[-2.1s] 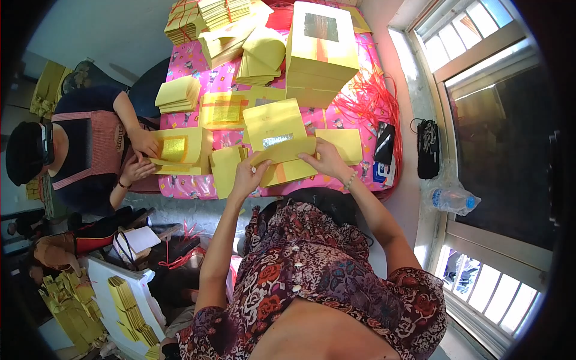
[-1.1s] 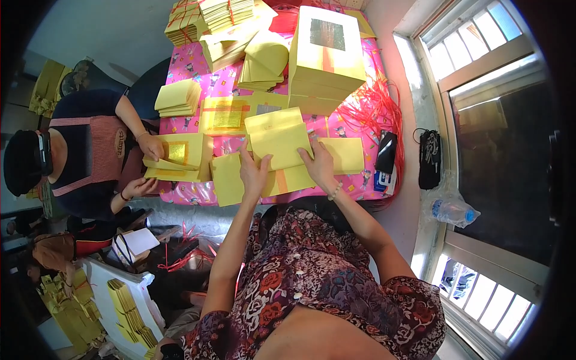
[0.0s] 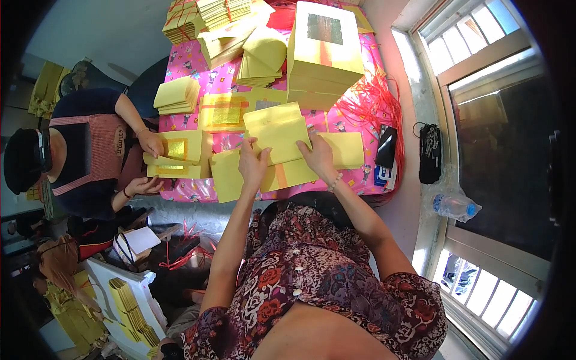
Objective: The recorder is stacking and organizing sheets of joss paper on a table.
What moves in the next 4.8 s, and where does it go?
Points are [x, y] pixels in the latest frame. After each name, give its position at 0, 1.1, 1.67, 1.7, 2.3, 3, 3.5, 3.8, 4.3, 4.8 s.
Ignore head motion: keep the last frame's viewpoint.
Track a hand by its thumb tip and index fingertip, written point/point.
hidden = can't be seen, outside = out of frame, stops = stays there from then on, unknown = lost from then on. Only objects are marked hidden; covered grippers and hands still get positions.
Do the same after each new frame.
yellow joss paper sheets with silver foil: [277, 135] [277, 134] [278, 139] [278, 139] [279, 138] [297, 138] [352, 144] [344, 148] [338, 147] [340, 151]
left hand: [268, 149]/[254, 140] [282, 159]/[272, 144] [278, 161]/[269, 158] [277, 161]/[269, 159] [266, 160]/[265, 157] [254, 148]/[240, 137] [283, 162]/[276, 150] [280, 166]/[276, 154] [277, 168]/[275, 156] [275, 180]/[270, 166]
right hand: [298, 143]/[308, 142] [290, 157]/[298, 151] [296, 159]/[302, 156] [297, 159]/[302, 156] [293, 157]/[299, 151] [303, 142]/[309, 129] [359, 150]/[357, 145] [352, 152]/[351, 148] [349, 153]/[357, 146] [338, 155]/[344, 143]

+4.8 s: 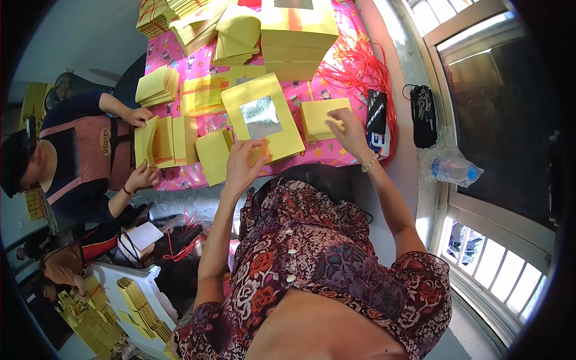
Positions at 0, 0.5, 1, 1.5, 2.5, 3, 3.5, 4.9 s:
yellow joss paper sheets with silver foil: [261, 118] [261, 118] [261, 117] [260, 117] [259, 114] [257, 98] [261, 92] [261, 119]
left hand: [264, 156]/[258, 142] [271, 165]/[266, 152] [267, 162]/[262, 156] [264, 159]/[261, 157] [253, 148]/[251, 136] [242, 114]/[237, 100] [241, 111]/[233, 97] [256, 148]/[248, 134]
right hand: [329, 124]/[334, 111] [293, 156]/[291, 145] [288, 149]/[291, 145] [287, 148]/[290, 145] [293, 136]/[289, 131] [279, 103]/[280, 79] [284, 96]/[281, 83] [291, 132]/[296, 132]

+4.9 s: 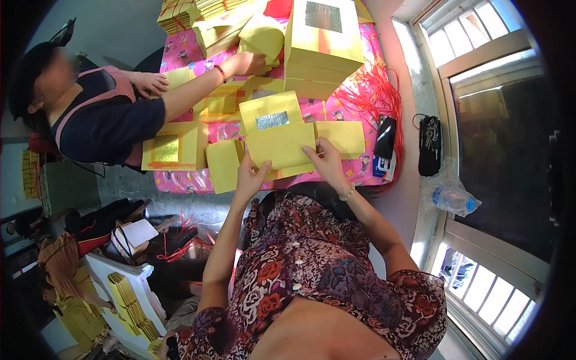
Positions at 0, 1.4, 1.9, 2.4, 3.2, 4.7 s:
left hand: [269, 161]/[262, 146] [269, 154]/[255, 143] [269, 153]/[254, 142] [277, 156]/[269, 148] [282, 161]/[273, 150] [259, 153]/[246, 142]
right hand: [305, 149]/[309, 149] [298, 142]/[309, 145] [297, 142]/[308, 144] [297, 142]/[310, 144] [295, 163]/[303, 159] [290, 162]/[292, 145]

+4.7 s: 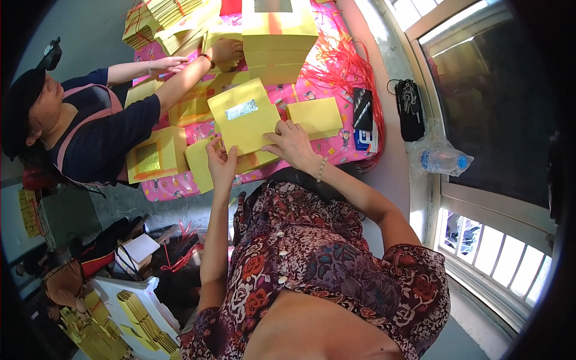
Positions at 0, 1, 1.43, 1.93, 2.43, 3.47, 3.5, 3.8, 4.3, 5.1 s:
yellow joss paper sheets with silver foil: [246, 118] [308, 116] [314, 114] stops
yellow joss paper sheets with silver foil: [255, 161] [255, 161] [255, 161] [251, 119] [256, 117] [248, 121] [248, 120] [257, 118] [265, 110] [255, 117]
left hand: [236, 146]/[222, 138] [251, 161]/[246, 148] [252, 171]/[246, 153] [257, 164]/[253, 155] [261, 154]/[259, 153] [253, 161]/[248, 156] [253, 161]/[249, 153] [253, 151]/[252, 138] [259, 133]/[252, 125] [241, 136]/[231, 130]
right hand: [267, 151]/[266, 133] [329, 117]/[332, 111] [303, 132]/[303, 117] [280, 153]/[281, 146] [284, 143]/[285, 140] [279, 147]/[279, 142] [279, 146]/[279, 141] [285, 145]/[283, 140] [288, 122]/[293, 120] [277, 126]/[290, 124]

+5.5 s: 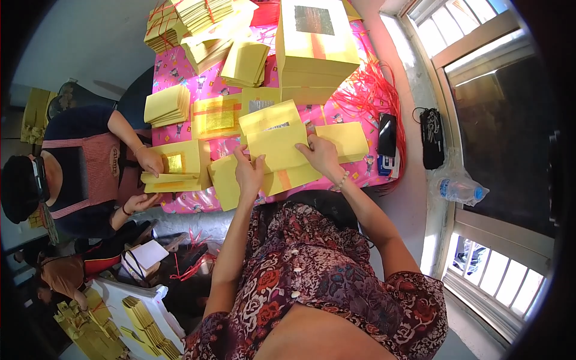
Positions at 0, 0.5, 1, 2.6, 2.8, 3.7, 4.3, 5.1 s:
left hand: [261, 156]/[246, 147] [261, 156]/[248, 147] [261, 156]/[253, 152] [266, 155]/[262, 151] [275, 159]/[269, 151] [277, 163]/[268, 150] [271, 168]/[266, 159] [259, 170]/[258, 159]
right hand: [297, 147]/[310, 149] [297, 146]/[311, 150] [297, 147]/[310, 151] [293, 144]/[307, 148] [295, 144]/[308, 148] [289, 164]/[298, 159] [286, 167]/[298, 156] [285, 168]/[297, 158]

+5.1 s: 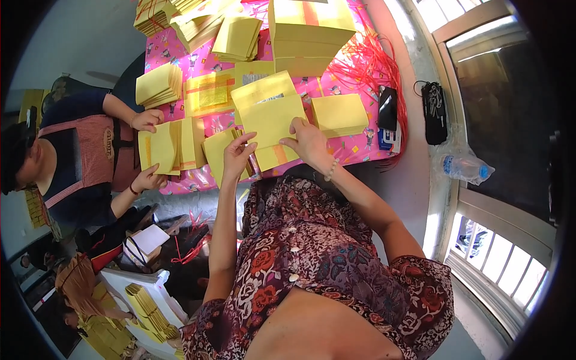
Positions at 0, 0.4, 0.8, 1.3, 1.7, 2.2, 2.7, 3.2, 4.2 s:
yellow joss paper sheets with silver foil: [269, 109] [270, 109] [274, 110] [339, 100] [337, 109] stops
left hand: [256, 145]/[254, 135] [252, 143]/[243, 133] [249, 132]/[243, 125] [283, 156]/[271, 140] [283, 164]/[278, 144] [281, 163]/[278, 144] [280, 167]/[277, 146] [276, 167]/[274, 150] [275, 159]/[272, 156]
right hand: [283, 142]/[296, 132] [293, 137]/[300, 133] [310, 118]/[316, 119] [362, 110]/[362, 109] [359, 115]/[361, 114] [359, 116]/[366, 114] [351, 112]/[356, 108] [306, 156]/[305, 145] [303, 150]/[306, 146]

